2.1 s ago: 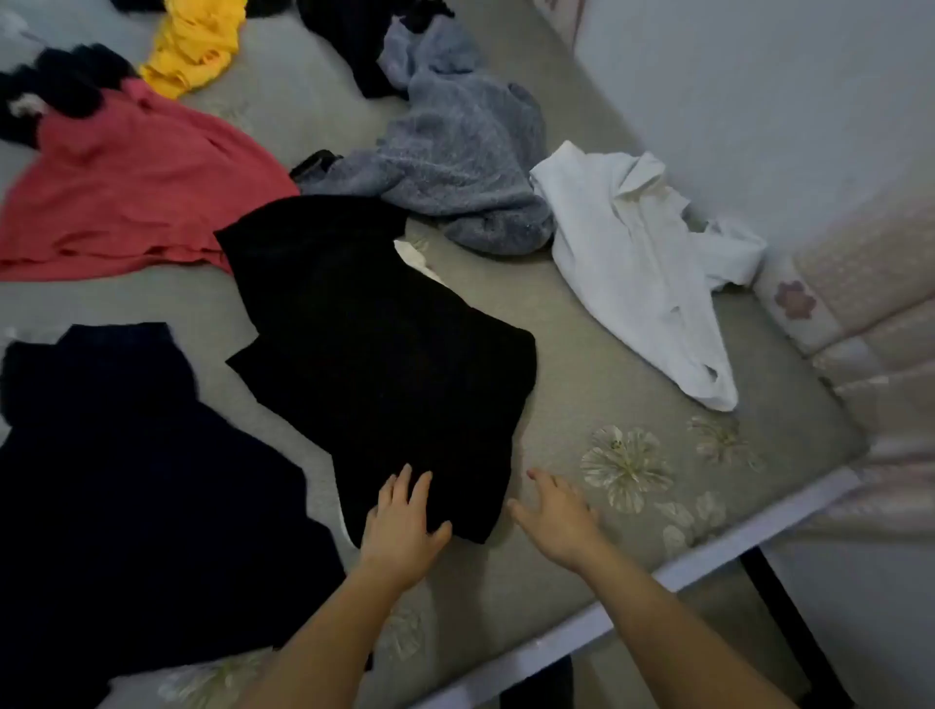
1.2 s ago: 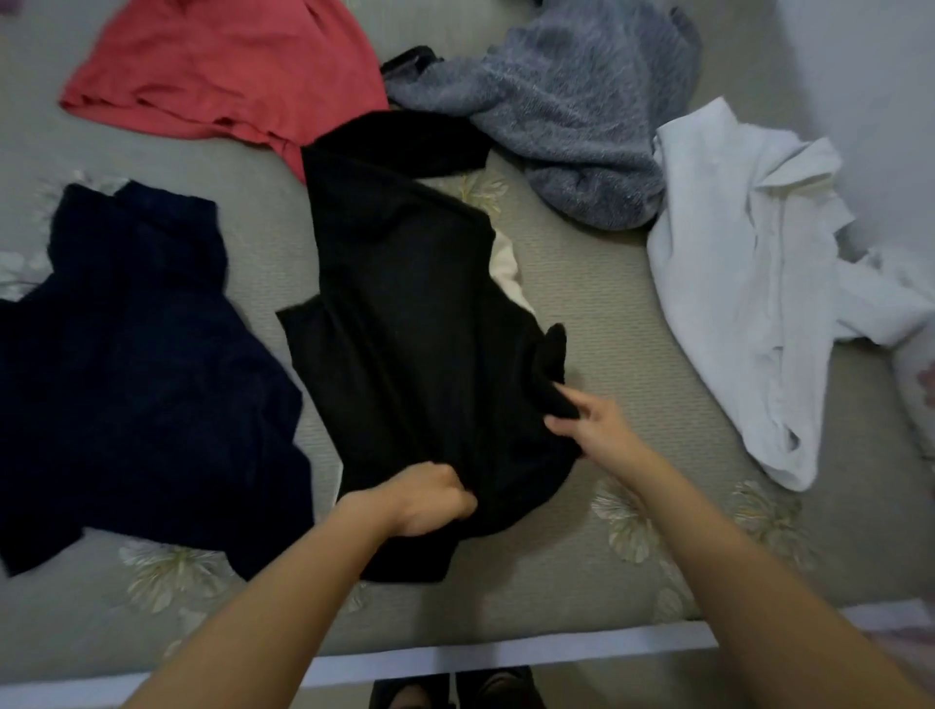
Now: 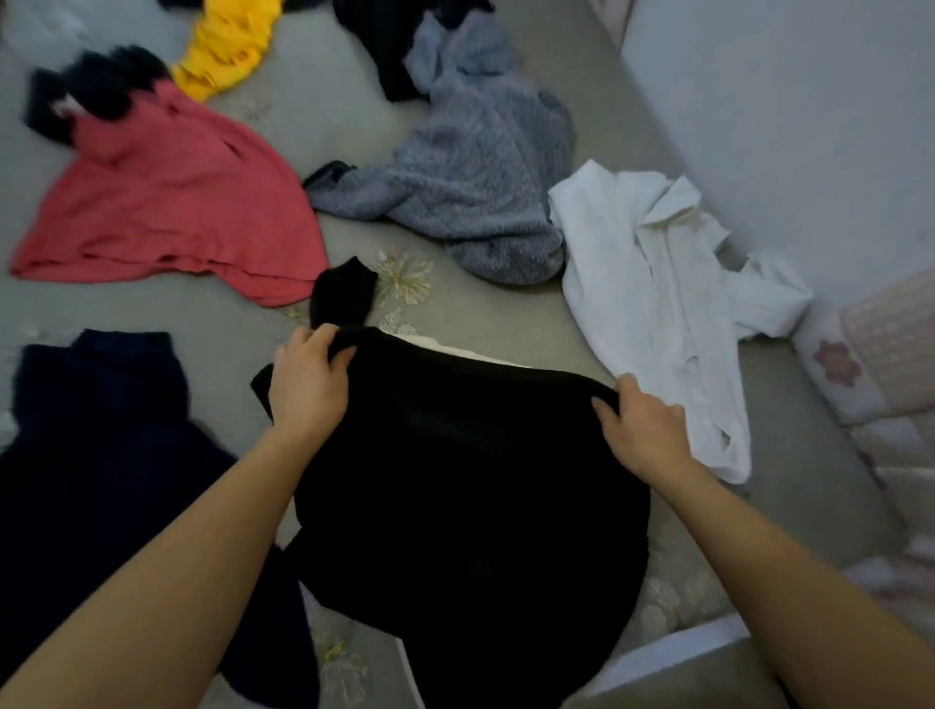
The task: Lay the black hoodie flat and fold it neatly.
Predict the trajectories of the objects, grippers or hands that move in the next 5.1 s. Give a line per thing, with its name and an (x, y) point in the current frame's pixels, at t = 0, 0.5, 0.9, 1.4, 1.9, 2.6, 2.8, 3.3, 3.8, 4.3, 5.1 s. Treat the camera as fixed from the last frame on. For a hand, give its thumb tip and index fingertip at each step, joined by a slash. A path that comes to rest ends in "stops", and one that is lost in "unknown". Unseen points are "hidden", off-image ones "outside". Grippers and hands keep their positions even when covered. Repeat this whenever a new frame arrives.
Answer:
black hoodie with cream hood: (467, 497) (425, 170) (406, 393) (439, 492) (449, 511) (440, 496) (432, 481) (429, 477) (412, 464) stops
left hand: (351, 341)/(349, 338) outside (106, 493)/(113, 453) outside/(309, 654) (364, 649)/(373, 596) (364, 458)/(354, 445) (361, 410)/(337, 387) (304, 349)/(289, 358) (338, 351)/(317, 326) (389, 384)/(374, 361) (462, 487)/(432, 444)
right hand: (596, 390)/(619, 400) outside (651, 401)/(680, 370) (620, 615)/(577, 576) (551, 595)/(532, 553) (513, 437)/(510, 422) (508, 381)/(514, 358) (516, 321)/(533, 321) (469, 330)/(488, 293) (453, 389)/(458, 358) (501, 489)/(508, 471)

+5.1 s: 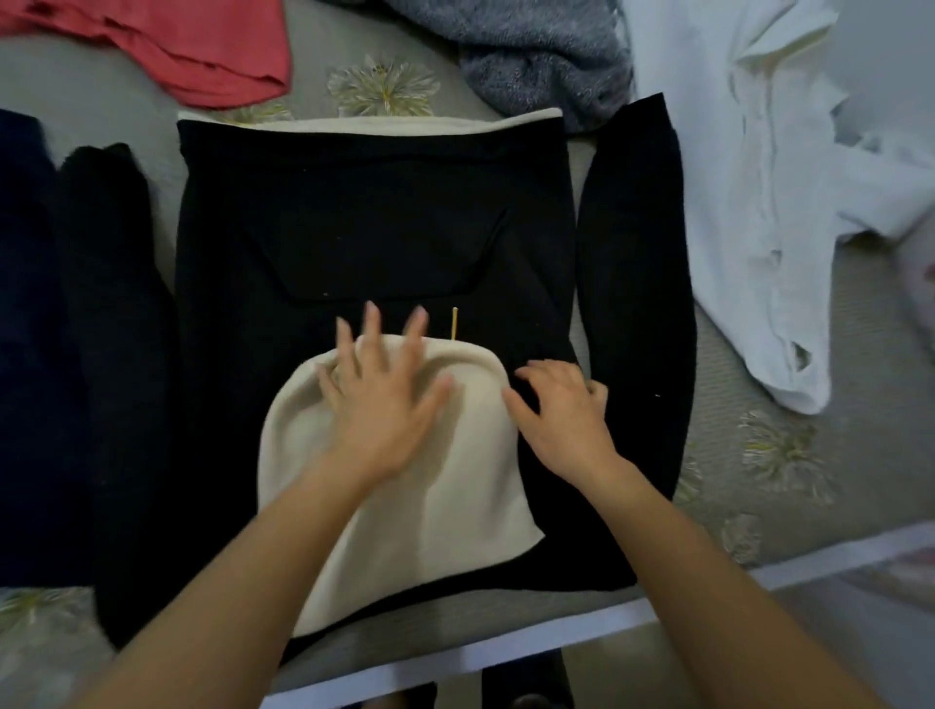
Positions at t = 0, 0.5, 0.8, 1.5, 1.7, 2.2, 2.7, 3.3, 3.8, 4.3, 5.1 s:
black hoodie with cream hood: (380, 344) (389, 350) (442, 355) (432, 368) (396, 361) (396, 354) (385, 334) (387, 333) (407, 335) (407, 335) (329, 371)
left hand: (453, 368)/(414, 306) (562, 406)/(518, 350) (649, 479)/(602, 423) (621, 482)/(632, 450) (569, 558)/(597, 549) (383, 284)/(382, 276) (467, 226)/(482, 223) (447, 271)/(420, 229) (451, 279)/(425, 235) (221, 406)/(174, 359) outside
right hand: (505, 381)/(515, 362) (676, 330)/(688, 339) (805, 362)/(777, 332) (744, 229)/(767, 181) (421, 337)/(404, 293) (481, 370)/(479, 330) (497, 370)/(511, 320) (567, 230)/(576, 245) (494, 284)/(496, 244) (306, 420)/(301, 359) (305, 429)/(292, 375)

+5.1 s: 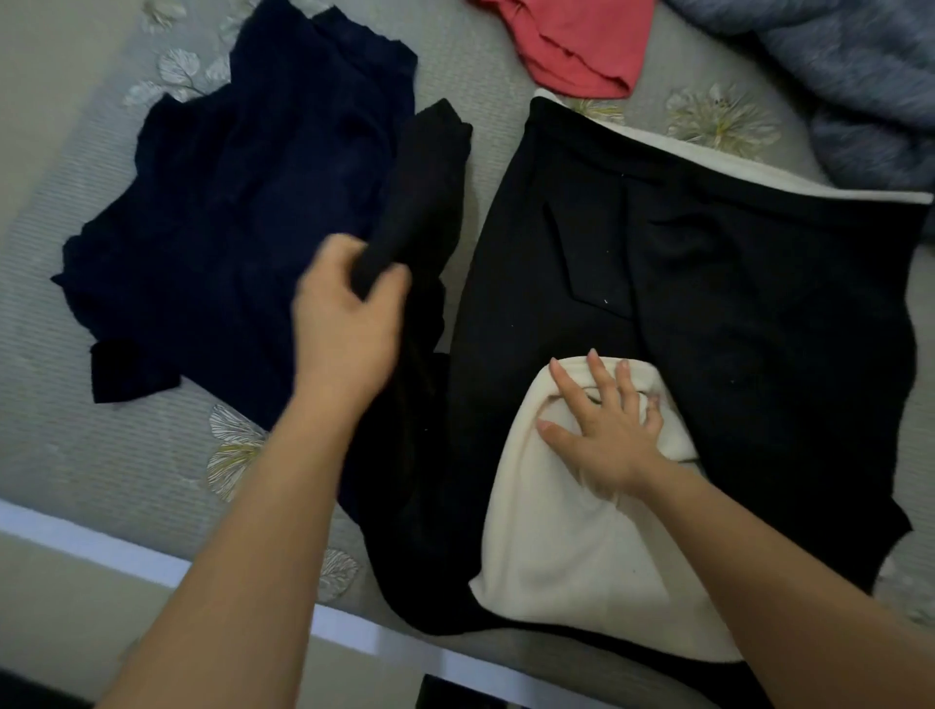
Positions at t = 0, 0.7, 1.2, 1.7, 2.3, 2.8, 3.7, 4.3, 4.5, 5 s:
black hoodie with cream hood: (657, 387) (655, 385) (651, 376) (652, 381) (652, 381) (661, 382) (722, 594) (700, 492) stops
left hand: (395, 263)/(384, 266) (547, 522)/(559, 453) (580, 504)/(601, 452) (615, 463)/(620, 400) (578, 627)/(589, 549) (577, 610)/(587, 559) (656, 609)/(656, 586) (729, 408)/(712, 348) (683, 458)/(659, 395) (644, 436)/(615, 378)
right hand: (543, 416)/(547, 361) (541, 349)/(571, 317) (745, 351)/(742, 345) (728, 388)/(812, 344) (705, 675)/(721, 579) (716, 651)/(706, 612) outside (829, 449)/(839, 396) (783, 473)/(804, 415) (766, 460)/(787, 405)

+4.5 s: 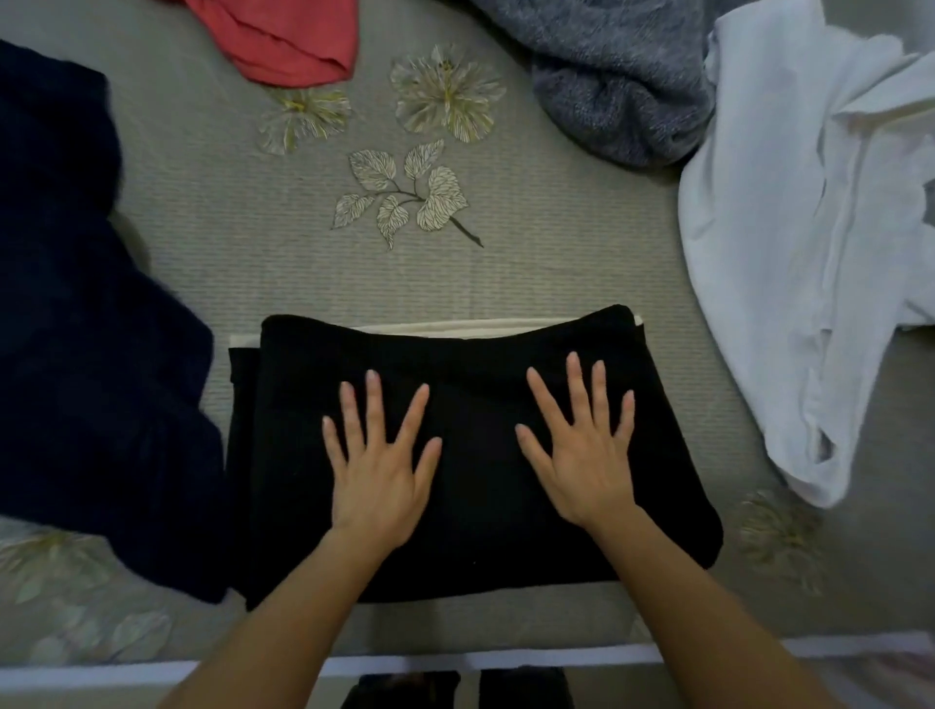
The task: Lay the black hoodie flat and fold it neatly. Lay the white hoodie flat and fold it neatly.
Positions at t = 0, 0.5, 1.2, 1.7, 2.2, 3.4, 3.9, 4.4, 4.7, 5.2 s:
black hoodie with cream hood: (475, 460) (475, 460) (476, 458) (653, 548) outside (914, 490) outside stops
white hoodie: (811, 234) (811, 234) (811, 234) (811, 234) (811, 234) (811, 234) (811, 234) (812, 177) (842, 184) (710, 235)
left hand: (432, 439)/(410, 383) (414, 421)/(382, 373) (316, 457)/(218, 430) (496, 443)/(478, 424) outside (931, 461)/outside outside (799, 269)/(748, 285) (816, 223)/(778, 220) (530, 244)/(485, 258)
right hand: (523, 426)/(539, 367) (528, 411)/(540, 355) (622, 447)/(644, 431) (844, 619)/(845, 595) outside outside outside (835, 398)/(874, 351) (837, 399)/(863, 358) (797, 362)/(788, 353)

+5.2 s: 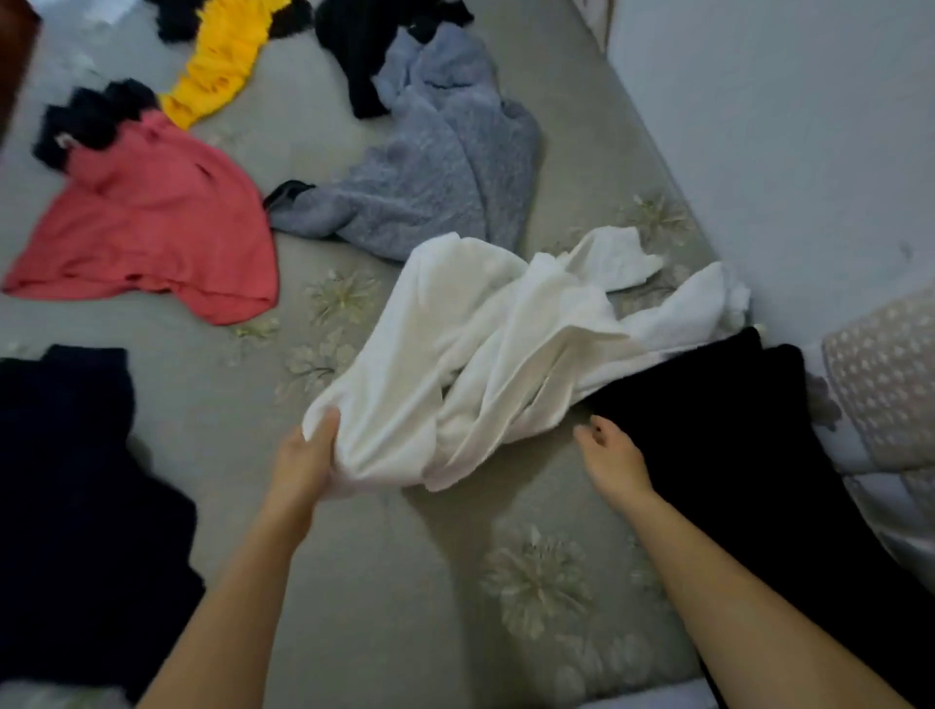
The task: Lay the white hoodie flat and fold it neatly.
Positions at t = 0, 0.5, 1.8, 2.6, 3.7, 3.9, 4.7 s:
white hoodie: (489, 358) (360, 551) (171, 594) (353, 576) (341, 645) outside (327, 530)
left hand: (332, 410)/(327, 418) (273, 645)/(256, 603) outside (289, 625)/(290, 578) (253, 581)/(276, 538) (291, 544)/(285, 489) outside
right hand: (576, 428)/(588, 418) (393, 552)/(396, 577) (100, 307)/(106, 370) (423, 602)/(398, 561) (363, 632)/(397, 553) outside/(331, 647) (498, 305)/(452, 274)

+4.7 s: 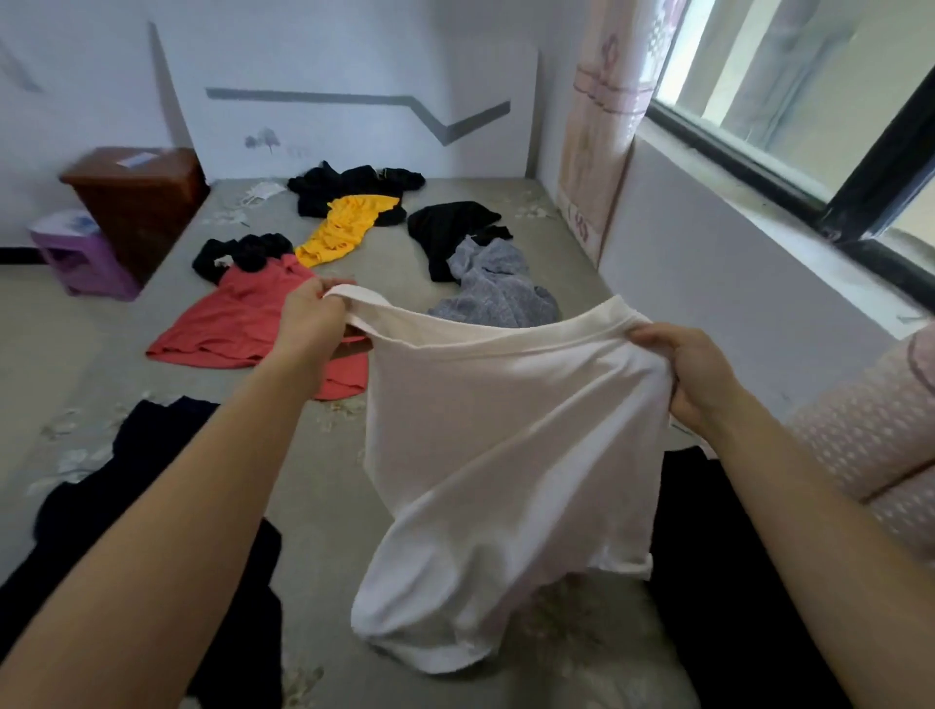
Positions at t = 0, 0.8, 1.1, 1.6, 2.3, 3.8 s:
white hoodie: (504, 468) (486, 428) (434, 348) (457, 392) (452, 560) (418, 522)
left hand: (343, 306)/(359, 287) (233, 233)/(259, 251) (235, 84)/(271, 113) (266, 367)/(272, 415) outside (338, 469)/(350, 445)
right hand: (627, 344)/(608, 338) (596, 308)/(648, 304) (623, 209)/(609, 193) (625, 357)/(616, 345) (605, 682)/(590, 680) (405, 489)/(402, 443)

